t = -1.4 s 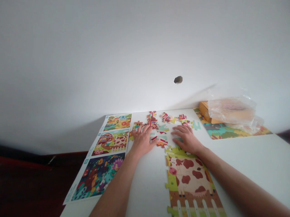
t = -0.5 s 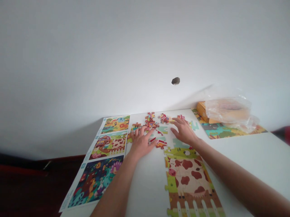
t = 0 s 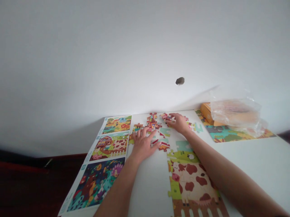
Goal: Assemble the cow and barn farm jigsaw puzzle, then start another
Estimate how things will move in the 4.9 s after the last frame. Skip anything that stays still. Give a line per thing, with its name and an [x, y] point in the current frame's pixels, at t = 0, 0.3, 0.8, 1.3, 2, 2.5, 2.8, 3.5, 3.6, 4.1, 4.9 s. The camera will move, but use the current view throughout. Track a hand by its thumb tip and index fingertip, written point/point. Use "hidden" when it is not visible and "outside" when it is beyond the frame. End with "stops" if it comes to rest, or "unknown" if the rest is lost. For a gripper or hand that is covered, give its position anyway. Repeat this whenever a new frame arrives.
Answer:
yellow-green animal puzzle piece: [175, 124] [175, 124] [174, 124] [177, 128] [172, 146] [166, 141] [165, 141] [160, 137] hidden hidden hidden
light blue sky puzzle piece: [198, 128] [198, 128] [198, 128] [198, 128] [198, 128] [196, 127] [192, 128] [174, 140] [169, 147] [173, 146] [174, 145]
barn roof peak puzzle piece: [164, 145] [164, 145] [163, 144] [159, 139] hidden hidden hidden hidden hidden [145, 137] [145, 137]
pink and brown puzzle piece: [189, 126] [189, 126] [189, 126] [189, 126] [189, 126] [190, 127] [180, 126] stops
left hand: [159, 142]/[157, 131] [159, 143]/[157, 131] [157, 141]/[157, 131] [155, 141]/[163, 136] [165, 149]/[170, 144] [158, 142]/[163, 138] [156, 141]/[163, 138] [153, 139]/[159, 134] [158, 143]/[165, 138] [167, 151]/[171, 146] [169, 151]/[174, 149]
right hand: [168, 121]/[170, 115] [170, 116]/[173, 117] [171, 127]/[173, 119] [177, 124]/[177, 125] [178, 135]/[175, 135] [193, 130]/[198, 128] [193, 131]/[192, 127] [178, 145]/[176, 135] [175, 152]/[170, 144] [185, 148]/[174, 141] [183, 147]/[173, 144]

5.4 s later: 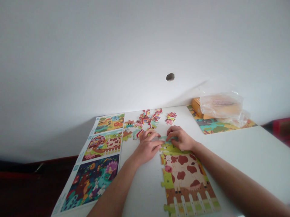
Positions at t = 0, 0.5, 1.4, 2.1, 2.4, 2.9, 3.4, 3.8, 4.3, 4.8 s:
red barn window puzzle piece: [171, 116] [171, 116] [171, 116] [171, 116] [171, 116] [171, 116] [171, 118] [171, 118] [173, 118] [175, 122]
pink and brown puzzle piece: [170, 121] [170, 121] [170, 121] [170, 121] [170, 121] [170, 121] [169, 123] [168, 123] [171, 123] [172, 127]
left hand: [160, 145]/[167, 143] [158, 143]/[165, 143] [148, 140]/[154, 135] [151, 139]/[150, 135] [147, 140]/[152, 133] [146, 138]/[153, 136] [157, 147]/[161, 148] [137, 134]/[140, 129] [144, 135]/[146, 131] [156, 149]/[161, 147]
right hand: [174, 141]/[167, 142] [176, 140]/[168, 140] [170, 146]/[163, 142] [175, 144]/[165, 144] [175, 144]/[166, 143] [172, 139]/[167, 134] [172, 133]/[169, 129] [172, 133]/[169, 128] [173, 126]/[172, 120] [174, 126]/[179, 125]

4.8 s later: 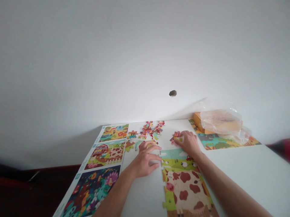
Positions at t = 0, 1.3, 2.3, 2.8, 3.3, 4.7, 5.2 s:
yellow-green animal puzzle piece: [153, 144] [153, 144] [159, 146] [162, 138] stops
barn roof peak puzzle piece: hidden [148, 147] [151, 147] [158, 158] stops
left hand: [157, 163]/[163, 160] [149, 148]/[150, 142] [150, 150]/[150, 143] [157, 163]/[161, 153] [156, 160]/[162, 159] [157, 159]/[160, 161] [158, 159]/[160, 162]
right hand: [176, 139]/[181, 138] [179, 139]/[175, 137] [167, 155]/[163, 149] [171, 149]/[165, 145] [170, 152]/[165, 150] [174, 157]/[162, 151] [168, 158]/[163, 155]

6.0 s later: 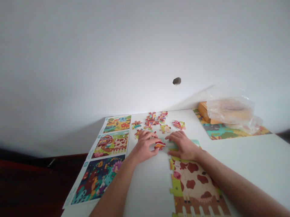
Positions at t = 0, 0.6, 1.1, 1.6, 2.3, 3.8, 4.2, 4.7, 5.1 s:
yellow-green animal puzzle piece: [165, 128] [165, 128] [165, 128] [165, 128] [166, 127] [173, 125] stops
barn roof peak puzzle piece: [159, 145] [156, 138] hidden hidden [157, 137] hidden [150, 131] stops
sky puzzle piece with red tip: hidden hidden hidden hidden hidden [162, 140] [159, 142] [164, 146] [166, 146]
red barn window puzzle piece: [177, 124] [176, 126] [163, 134] [166, 134] [179, 116] stops
left hand: [157, 146]/[162, 141] [154, 140]/[158, 138] [165, 144]/[164, 142] [158, 139]/[158, 135] [155, 140]/[159, 134] [160, 146]/[162, 143] [156, 145]/[161, 137] [160, 150]/[167, 148] [161, 149]/[168, 148]
right hand: [169, 153]/[166, 141] [180, 130]/[180, 128] [169, 142]/[169, 134] [173, 137]/[171, 131] [168, 145]/[165, 133] [173, 144]/[171, 136] unknown

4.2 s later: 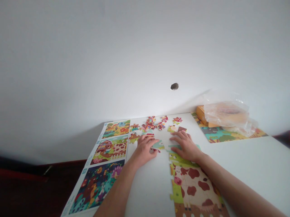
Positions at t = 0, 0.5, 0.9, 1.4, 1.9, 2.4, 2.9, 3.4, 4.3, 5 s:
partly assembled cow puzzle section: [194, 186] [194, 186] [194, 186] [194, 186] [196, 186] [197, 186] [197, 186] [198, 183] [200, 182] [200, 182]
barn roof peak puzzle piece: [150, 134] [150, 134] [150, 134] [150, 134] [150, 134] [150, 134] [150, 134] [150, 134] [149, 140] [155, 150]
sky puzzle piece with red tip: [159, 146] [163, 150] [165, 150] [164, 151] [164, 151] [165, 152] [165, 152] stops
left hand: [155, 149]/[160, 141] [160, 154]/[167, 153] [160, 154]/[167, 152] [161, 154]/[167, 153] [161, 156]/[166, 155] [161, 155]/[165, 153] [160, 155]/[166, 149] [159, 151]/[161, 145] [149, 143]/[151, 137] [156, 155]/[159, 149]

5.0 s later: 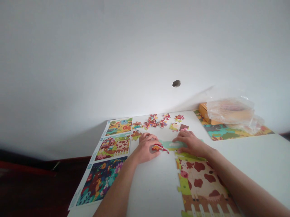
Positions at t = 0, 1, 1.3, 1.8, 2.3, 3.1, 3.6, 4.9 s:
sky puzzle piece with red stripe: hidden hidden hidden [142, 138] [142, 138] [149, 133] [156, 134] [155, 133]
green and brown puzzle piece: [136, 135] [136, 135] [136, 135] [136, 135] [136, 135] [142, 132] [145, 130] [143, 131]
left hand: [158, 152]/[161, 147] [159, 152]/[162, 148] [159, 153]/[162, 149] [160, 151]/[162, 151] [160, 151]/[163, 152] [145, 139]/[148, 135] [152, 139]/[156, 137] [160, 149]/[166, 145]
right hand: [177, 152]/[173, 142] [177, 151]/[173, 142] [177, 151]/[173, 142] [177, 151]/[173, 142] [177, 152]/[173, 143] [177, 152]/[172, 144] [177, 152]/[172, 144] [175, 121]/[180, 117]

